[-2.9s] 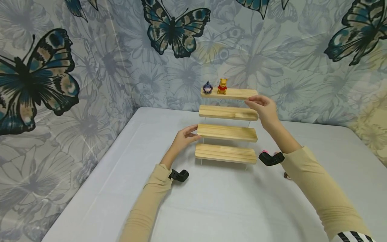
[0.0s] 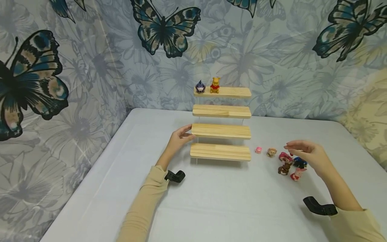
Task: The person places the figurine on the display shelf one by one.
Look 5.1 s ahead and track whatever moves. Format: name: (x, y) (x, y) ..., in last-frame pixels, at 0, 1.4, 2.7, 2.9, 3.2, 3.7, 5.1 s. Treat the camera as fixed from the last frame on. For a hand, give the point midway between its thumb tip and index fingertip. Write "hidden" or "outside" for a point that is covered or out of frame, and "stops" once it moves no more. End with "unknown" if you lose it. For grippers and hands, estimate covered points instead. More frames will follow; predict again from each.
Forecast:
brown kangaroo figurine: (285, 168) (285, 166) (281, 156) (280, 151) (277, 143) (268, 134) (248, 114)
right hand: (296, 148) (297, 162) (294, 151) (293, 146) (290, 138) (282, 129) (260, 107)

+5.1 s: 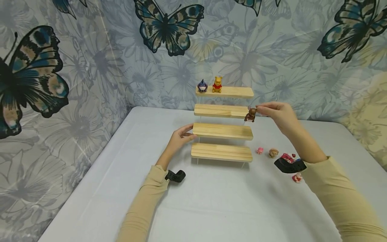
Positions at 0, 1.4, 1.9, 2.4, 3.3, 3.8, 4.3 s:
brown kangaroo figurine: (251, 115) (238, 99) (233, 89) stops
right hand: (263, 107) (249, 92) (244, 81) stops

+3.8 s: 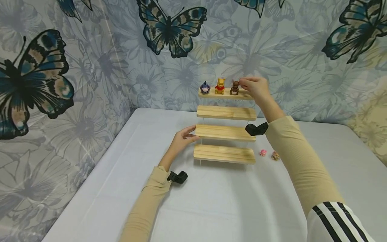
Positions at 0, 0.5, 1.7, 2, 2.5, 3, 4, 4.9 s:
right hand: (249, 80) (248, 80) (258, 86) (264, 93) (274, 102) (284, 113) (304, 143) (311, 167)

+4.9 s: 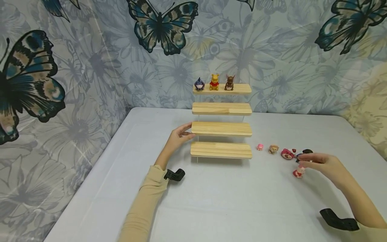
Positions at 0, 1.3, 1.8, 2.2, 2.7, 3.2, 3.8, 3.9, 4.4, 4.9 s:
pink Piglet figurine: (300, 171) (294, 168) (292, 161) (289, 153) (279, 144) (273, 135) (267, 124) (265, 123) (263, 111) (257, 104)
right hand: (306, 160) (305, 166) (304, 160) (300, 152) (289, 143) (283, 132) (278, 124) (277, 123) (274, 111) (268, 104)

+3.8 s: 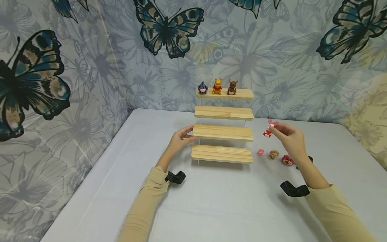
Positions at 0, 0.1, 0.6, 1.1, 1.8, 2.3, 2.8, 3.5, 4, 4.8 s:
pink Piglet figurine: (270, 129) (268, 128) (265, 116) (260, 109) (256, 98) (253, 93) (249, 89) (246, 88) stops
right hand: (279, 129) (278, 128) (275, 116) (269, 109) (264, 96) (262, 92) (256, 88) (255, 86) (254, 86) (258, 88)

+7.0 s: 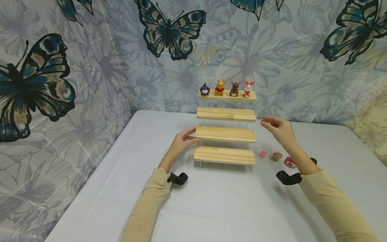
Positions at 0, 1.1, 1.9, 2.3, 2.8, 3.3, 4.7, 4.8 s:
tiny pink figurine: (263, 154) (263, 154) (264, 154) (263, 154) (264, 153) (264, 152) (267, 132) (267, 131)
right hand: (271, 122) (271, 141) (271, 152) (270, 153) (270, 153) (270, 152) (276, 133) (276, 131)

